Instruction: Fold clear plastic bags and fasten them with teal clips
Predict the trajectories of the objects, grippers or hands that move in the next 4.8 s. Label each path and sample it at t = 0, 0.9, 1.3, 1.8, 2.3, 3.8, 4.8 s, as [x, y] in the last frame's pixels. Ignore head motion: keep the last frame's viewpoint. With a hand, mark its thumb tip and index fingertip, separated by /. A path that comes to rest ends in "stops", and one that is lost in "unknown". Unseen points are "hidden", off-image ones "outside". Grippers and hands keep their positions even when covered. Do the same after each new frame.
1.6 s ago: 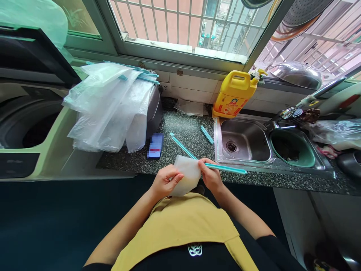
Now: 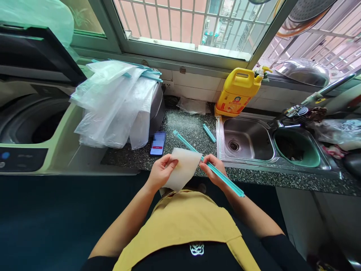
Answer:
long teal sealing clip: [206, 162] [211, 168] [207, 166] [210, 162] [209, 164] [208, 156] [186, 159]
left hand: [179, 161]/[177, 165] [182, 157]/[182, 159] [178, 155]/[179, 158] [183, 160]/[183, 162] [181, 160]/[181, 161] [166, 141]/[172, 146] [185, 157]/[184, 156]
right hand: [198, 164]/[203, 166] [201, 163]/[210, 171] [207, 168]/[206, 161] [203, 159]/[201, 162] [202, 162]/[200, 157] [201, 152]/[200, 150] [203, 163]/[198, 155]

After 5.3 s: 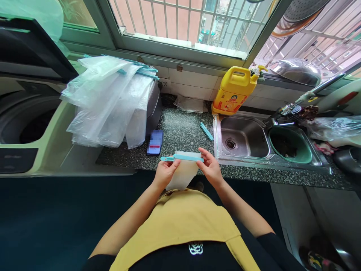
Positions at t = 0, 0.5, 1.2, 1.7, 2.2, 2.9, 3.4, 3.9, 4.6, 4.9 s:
folded clear plastic bag: [184, 172] [182, 173] [190, 171] [187, 173] [184, 171] [188, 169] [185, 175] [173, 170] [170, 176] [132, 144]
long teal sealing clip: [184, 158] [183, 161] [187, 166] [188, 167] [184, 161] [187, 157] [181, 162] [158, 156] [169, 162] [132, 121]
left hand: [182, 160]/[181, 161] [183, 163]/[182, 162] [176, 169]/[178, 166] [175, 169]/[177, 166] [183, 165]/[182, 167] [172, 170]/[173, 155] [173, 167]/[179, 165] [156, 163]/[160, 162] [167, 165]/[168, 166] [117, 136]/[119, 120]
right hand: [195, 161]/[196, 148] [194, 163]/[194, 157] [201, 169]/[199, 163] [203, 168]/[200, 170] [195, 164]/[194, 166] [196, 157]/[196, 160] [188, 167]/[188, 172] [191, 173]/[193, 179] [175, 167]/[172, 160] [158, 123]/[154, 123]

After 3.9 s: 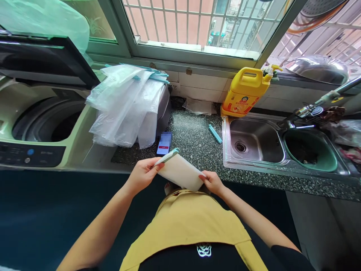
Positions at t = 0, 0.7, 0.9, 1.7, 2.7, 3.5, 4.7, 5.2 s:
folded clear plastic bag: [182, 172] [179, 177] [147, 146] [110, 83] [115, 90] stops
long teal sealing clip: [167, 157] [178, 164] [145, 123] [122, 53] [122, 63] [127, 64] stops
clear plastic zip bag: [199, 106] [199, 106] [199, 106] hidden hidden [197, 98] [209, 101] [203, 123]
left hand: [165, 164]/[169, 163] [175, 166]/[177, 167] [132, 137]/[134, 122] [103, 78]/[101, 79] [108, 88]/[104, 80] [178, 121]/[180, 122] [209, 121]/[208, 110] [203, 135]/[206, 137]
right hand: [199, 175]/[201, 182] [183, 169]/[180, 161] [168, 126]/[165, 126] [137, 57]/[141, 58] [135, 63]/[140, 63] [210, 100]/[209, 100] [211, 113]/[211, 117] [223, 142]/[219, 127]

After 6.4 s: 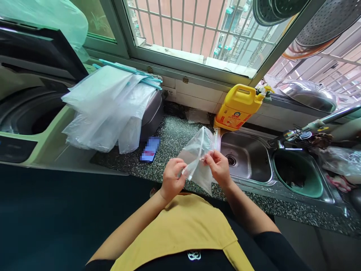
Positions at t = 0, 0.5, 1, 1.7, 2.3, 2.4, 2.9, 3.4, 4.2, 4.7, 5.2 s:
clear plastic zip bag: [198, 157] [191, 171] [200, 166] [196, 167] [199, 166] [199, 169] [190, 165] [166, 161] [185, 154] [200, 154] [209, 144]
left hand: [186, 167]/[188, 168] [161, 156]/[162, 158] [187, 152]/[184, 159] [171, 149]/[167, 145] [185, 146]/[186, 146] [189, 145]/[193, 146] [182, 140]/[177, 142] [164, 134]/[159, 136] [162, 133]/[161, 135] [180, 135]/[176, 138] [196, 147]/[196, 148]
right hand: [204, 155]/[205, 160] [212, 164]/[215, 170] [214, 164]/[219, 170] [200, 165]/[196, 169] [198, 162]/[200, 167] [198, 166]/[205, 170] [199, 168]/[197, 160] [197, 160]/[196, 153] [214, 156]/[218, 161] [226, 143]/[230, 154] [207, 156]/[210, 162]

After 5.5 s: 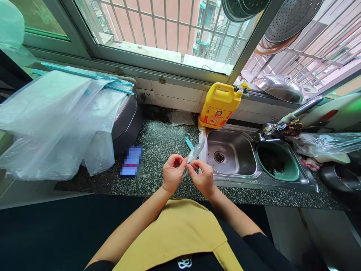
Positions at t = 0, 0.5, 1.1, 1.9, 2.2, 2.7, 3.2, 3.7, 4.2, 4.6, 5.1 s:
clear plastic zip bag: [196, 151] [192, 150] [183, 161] [167, 169] [172, 165] [180, 165] [184, 167] [182, 172] [178, 166] [176, 157] [177, 152]
left hand: [187, 159]/[184, 161] [187, 163]/[188, 162] [179, 163]/[184, 165] [152, 164]/[159, 165] [151, 165]/[157, 165] [184, 169]/[183, 165] [178, 163]/[176, 167] [178, 163]/[176, 168] [165, 166]/[162, 147] [160, 157]/[163, 142] [167, 151]/[165, 155]
right hand: [188, 165]/[190, 171] [187, 169]/[183, 164] [185, 164]/[181, 151] [185, 164]/[189, 164] [188, 158]/[188, 152] [185, 163]/[180, 149] [193, 166]/[193, 167] [190, 172]/[189, 162] [186, 161]/[186, 163] [190, 154]/[190, 157] [188, 155]/[191, 157]

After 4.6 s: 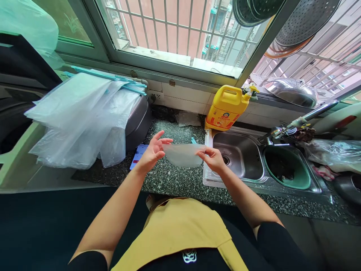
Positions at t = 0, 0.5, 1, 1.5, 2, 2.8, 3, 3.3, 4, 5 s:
clear plastic zip bag: [183, 155] [183, 151] [181, 152] [183, 155] [183, 157] [194, 164] [193, 162] [194, 160] [189, 154] [177, 170]
left hand: [168, 154]/[171, 140] [174, 149]/[172, 152] [170, 149]/[165, 139] [168, 153]/[172, 146] [172, 154]/[171, 144] [187, 158]/[187, 163] [179, 156]/[178, 164] [186, 156]/[187, 148] [186, 145]/[185, 149] [172, 152]/[172, 152]
right hand: [197, 153]/[196, 156] [194, 154]/[196, 156] [196, 153]/[198, 146] [199, 155]/[198, 156] [199, 157]/[198, 159] [201, 150]/[202, 154] [205, 149]/[206, 153] [197, 150]/[199, 154] [196, 153]/[198, 157] [180, 159]/[182, 163]

